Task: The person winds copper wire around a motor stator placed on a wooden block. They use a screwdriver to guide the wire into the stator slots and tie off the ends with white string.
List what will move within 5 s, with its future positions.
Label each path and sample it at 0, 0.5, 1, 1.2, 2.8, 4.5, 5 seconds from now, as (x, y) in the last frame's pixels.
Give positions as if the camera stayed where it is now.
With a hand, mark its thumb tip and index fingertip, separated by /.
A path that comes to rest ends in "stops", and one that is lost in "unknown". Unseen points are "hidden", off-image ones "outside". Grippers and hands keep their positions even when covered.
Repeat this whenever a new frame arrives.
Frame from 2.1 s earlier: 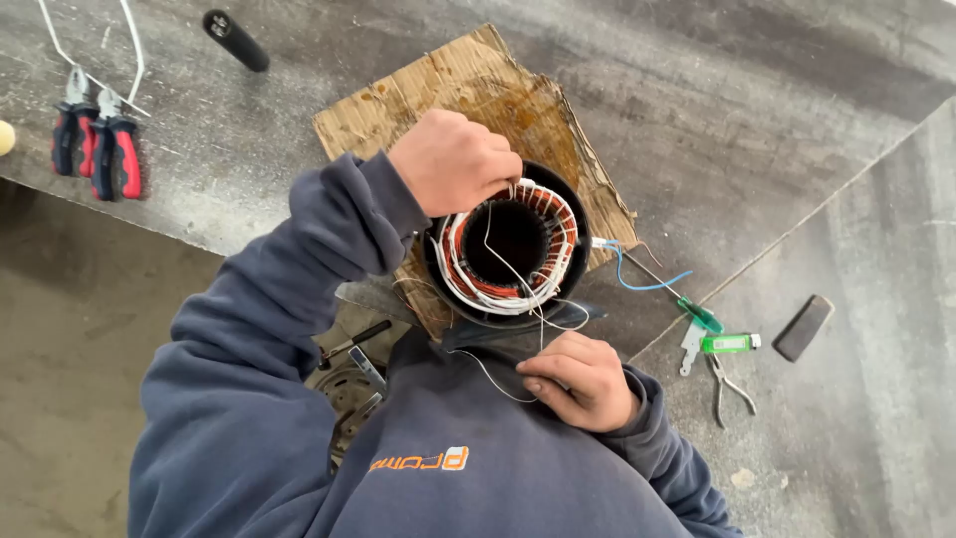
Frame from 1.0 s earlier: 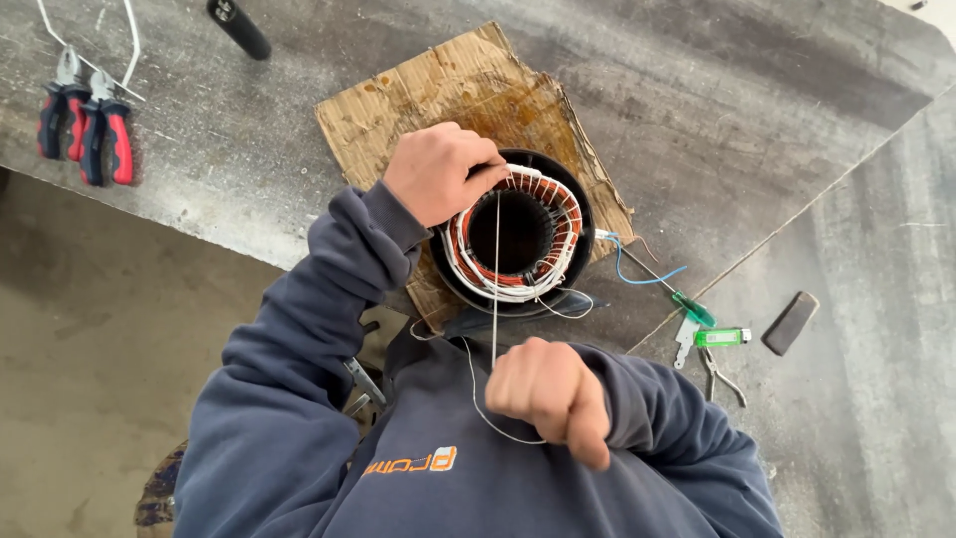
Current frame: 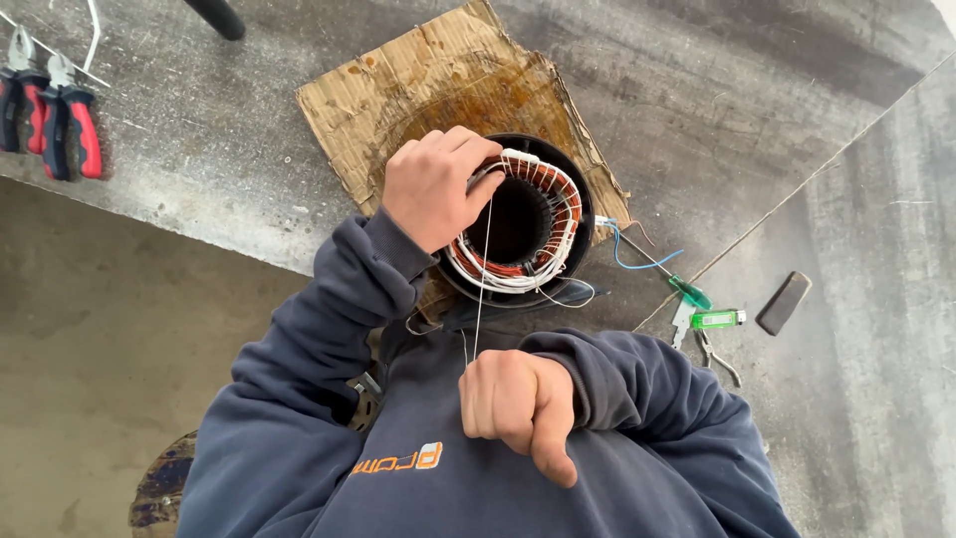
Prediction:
motor stator with copper windings: (509, 221) (501, 224) (481, 228) (487, 227) (508, 216) (526, 240) (526, 240)
white lacing string: (482, 284) (470, 288) (453, 322) (445, 318) (517, 245) (456, 262) (473, 335)
left hand: (498, 175)/(494, 153) (489, 173)/(484, 160) (485, 158)/(480, 151) (485, 137)/(477, 142) (501, 135)/(494, 125) (290, 205)/(274, 204) (349, 193)/(352, 184)
right hand: (584, 485)/(544, 443) (536, 521)/(526, 464) (486, 504)/(501, 447) (493, 461)/(508, 421) unknown

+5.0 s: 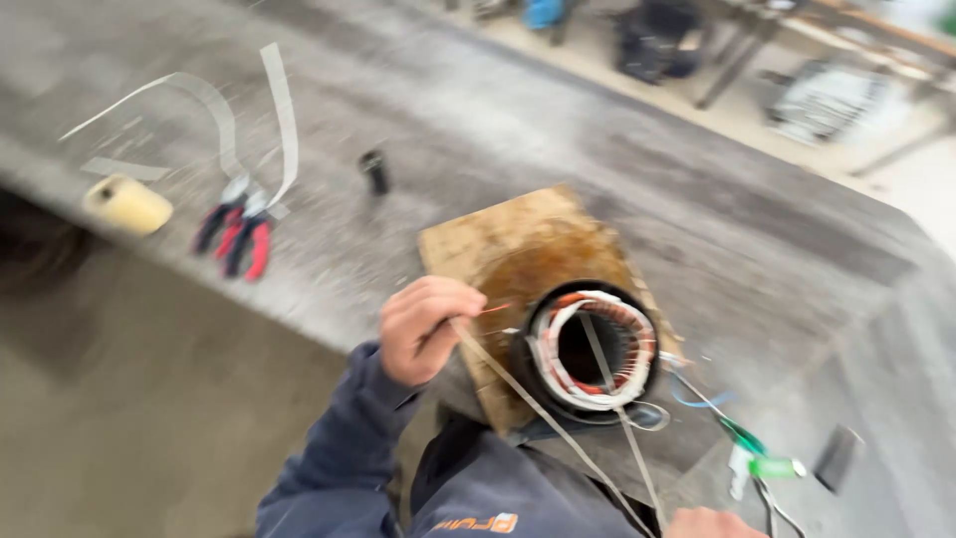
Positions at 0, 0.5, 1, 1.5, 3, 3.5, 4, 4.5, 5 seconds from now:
motor stator with copper windings: (590, 351) (590, 351) (590, 351) (590, 351) (529, 353) (541, 356) stops
white lacing string: (553, 426) (579, 469) (582, 374) (553, 407) (540, 384) (543, 368) (525, 361) (534, 360) (541, 363)
copper wire lacing needle: (493, 309) (521, 352) (542, 404) (565, 458) (522, 301) (524, 287) (509, 292) (498, 287) (528, 379)
left hand: (466, 314)/(471, 307) (504, 345)/(513, 334) (568, 445)/(592, 447) (534, 426)/(537, 381) (495, 348)/(501, 331) (501, 349)/(508, 336) (501, 345)/(508, 326) (516, 336)/(513, 333) (524, 342)/(519, 341)

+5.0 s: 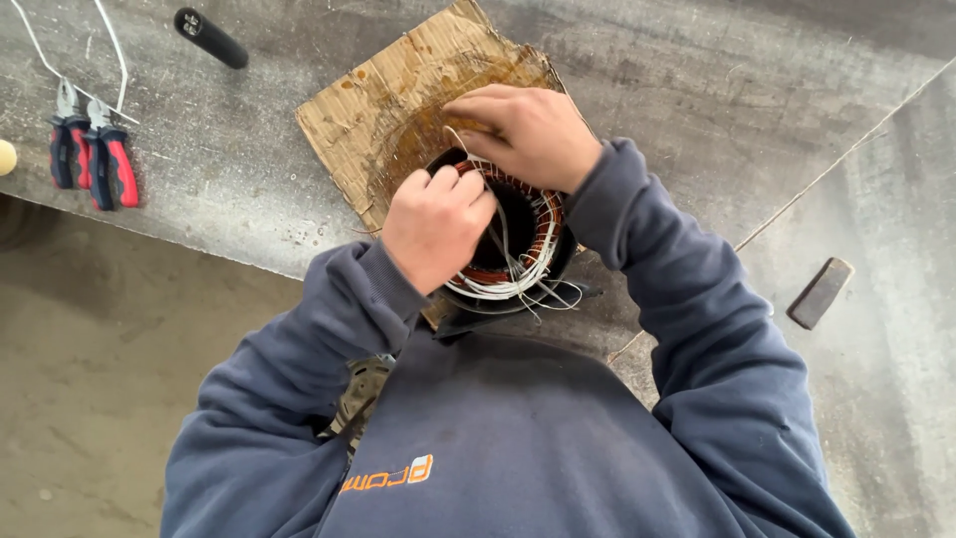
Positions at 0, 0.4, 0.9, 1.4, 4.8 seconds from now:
white lacing string: (503, 239) (498, 267) (600, 354) (685, 351) (669, 340)
copper wire lacing needle: (481, 276) (528, 433) hidden hidden hidden
left hand: (480, 216)/(474, 215) (496, 481)/(499, 463) (489, 199)/(521, 186) (487, 171)/(506, 158) (455, 186)/(464, 164)
right hand: (462, 144)/(455, 118) (532, 367)/(513, 341) (740, 512)/(707, 488) outside unknown

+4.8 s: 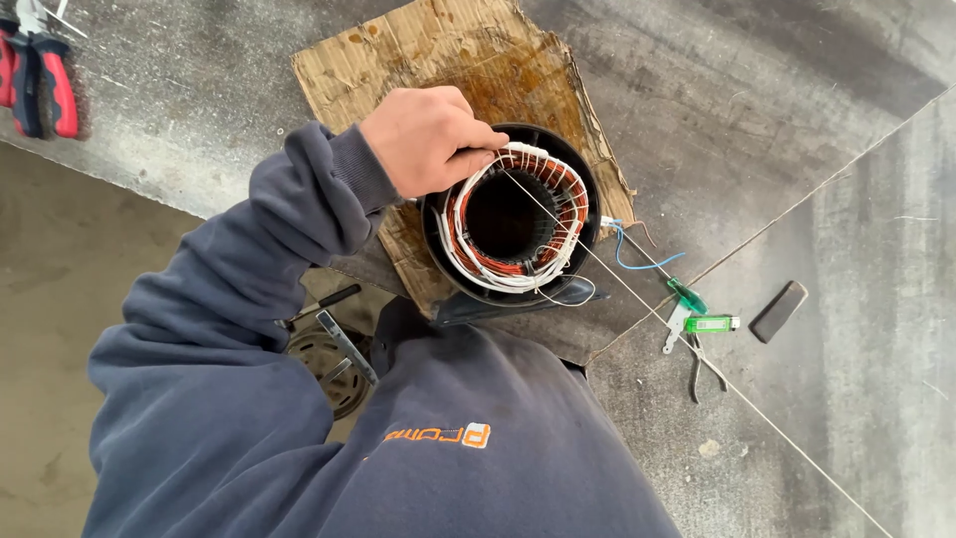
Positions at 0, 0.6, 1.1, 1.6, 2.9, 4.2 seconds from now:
motor stator with copper windings: (509, 214) (505, 228) (505, 228) (505, 228) (505, 228) (495, 227)
white lacing string: (672, 332) (639, 288) (614, 256) (607, 249) (535, 280) (521, 256)
copper wire lacing needle: hidden hidden (586, 362) (562, 339) (561, 393) (534, 149)
left hand: (486, 157)/(497, 138) (497, 340)/(516, 296) (567, 418)/(602, 362) (516, 334)/(527, 322) (424, 334)/(391, 248) (465, 213)/(464, 167)

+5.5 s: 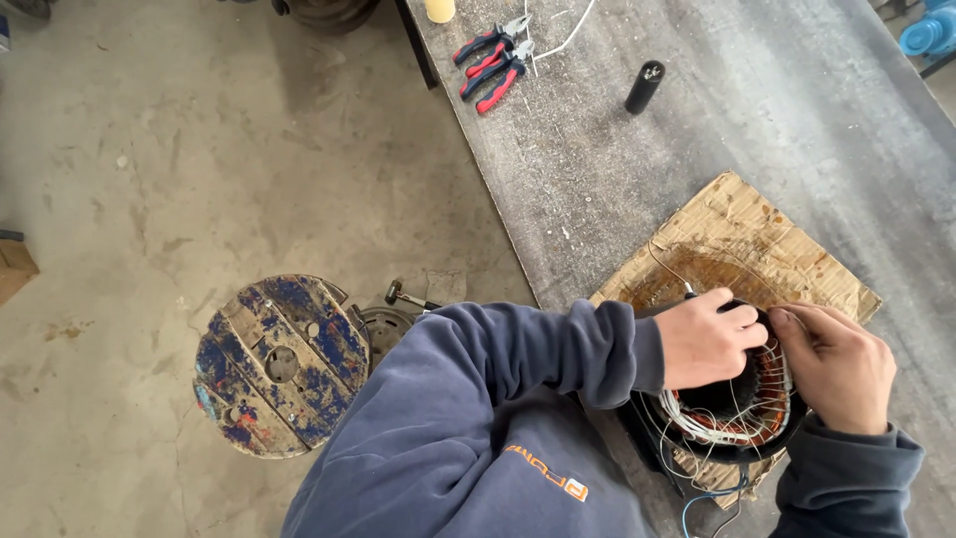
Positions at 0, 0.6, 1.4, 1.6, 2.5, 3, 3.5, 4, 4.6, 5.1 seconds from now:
motor stator with copper windings: (723, 386) (728, 392) (728, 392) (728, 392) (728, 392) (728, 392) (728, 392) (739, 394) (742, 405) (743, 405)
white lacing string: (735, 403) (713, 384) (693, 435) (697, 429) (651, 425) (673, 451) (705, 430) (676, 443) (696, 440) (703, 442)
left hand: (726, 363)/(716, 357) (625, 489)/(629, 487) (695, 432)/(727, 446) (676, 459)/(701, 476) (566, 390)/(597, 358) (662, 431)/(725, 402) (703, 447)/(699, 433) (692, 441)/(687, 430) (724, 445)/(703, 429) (723, 449)/(680, 426)
right hand: (780, 314)/(786, 315) (679, 472)/(674, 438) (625, 530)/(627, 524) outside/(622, 512) (707, 411)/(712, 384) (650, 448)/(673, 440) (705, 474)/(713, 454) (778, 367)/(794, 347) (792, 371)/(797, 356) (806, 371)/(820, 359)

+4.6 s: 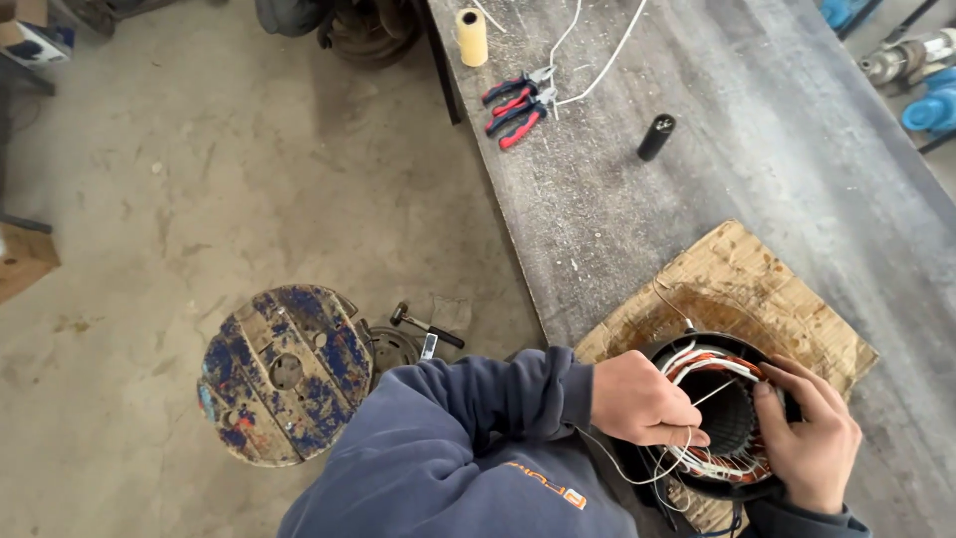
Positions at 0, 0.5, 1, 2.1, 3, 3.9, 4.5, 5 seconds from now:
motor stator with copper windings: (717, 414) (717, 411) (716, 408) (740, 420) stops
white lacing string: (672, 441) (678, 441) (670, 432) (736, 419) (690, 457) (716, 437) (705, 494) (759, 506)
left hand: (698, 444)/(679, 432) (696, 447)/(657, 428) (685, 443)/(662, 427) (637, 488)/(702, 440) (667, 405)/(680, 389) (686, 420)/(699, 420) (701, 434)/(732, 441) (703, 444)/(728, 448)
right hand: (763, 382)/(768, 369) (776, 382)/(789, 372) (745, 401)/(763, 375) (641, 432)/(647, 417) (700, 438)/(711, 450) (717, 468)/(748, 453) (764, 531)/(793, 535) (844, 428)/(865, 437)

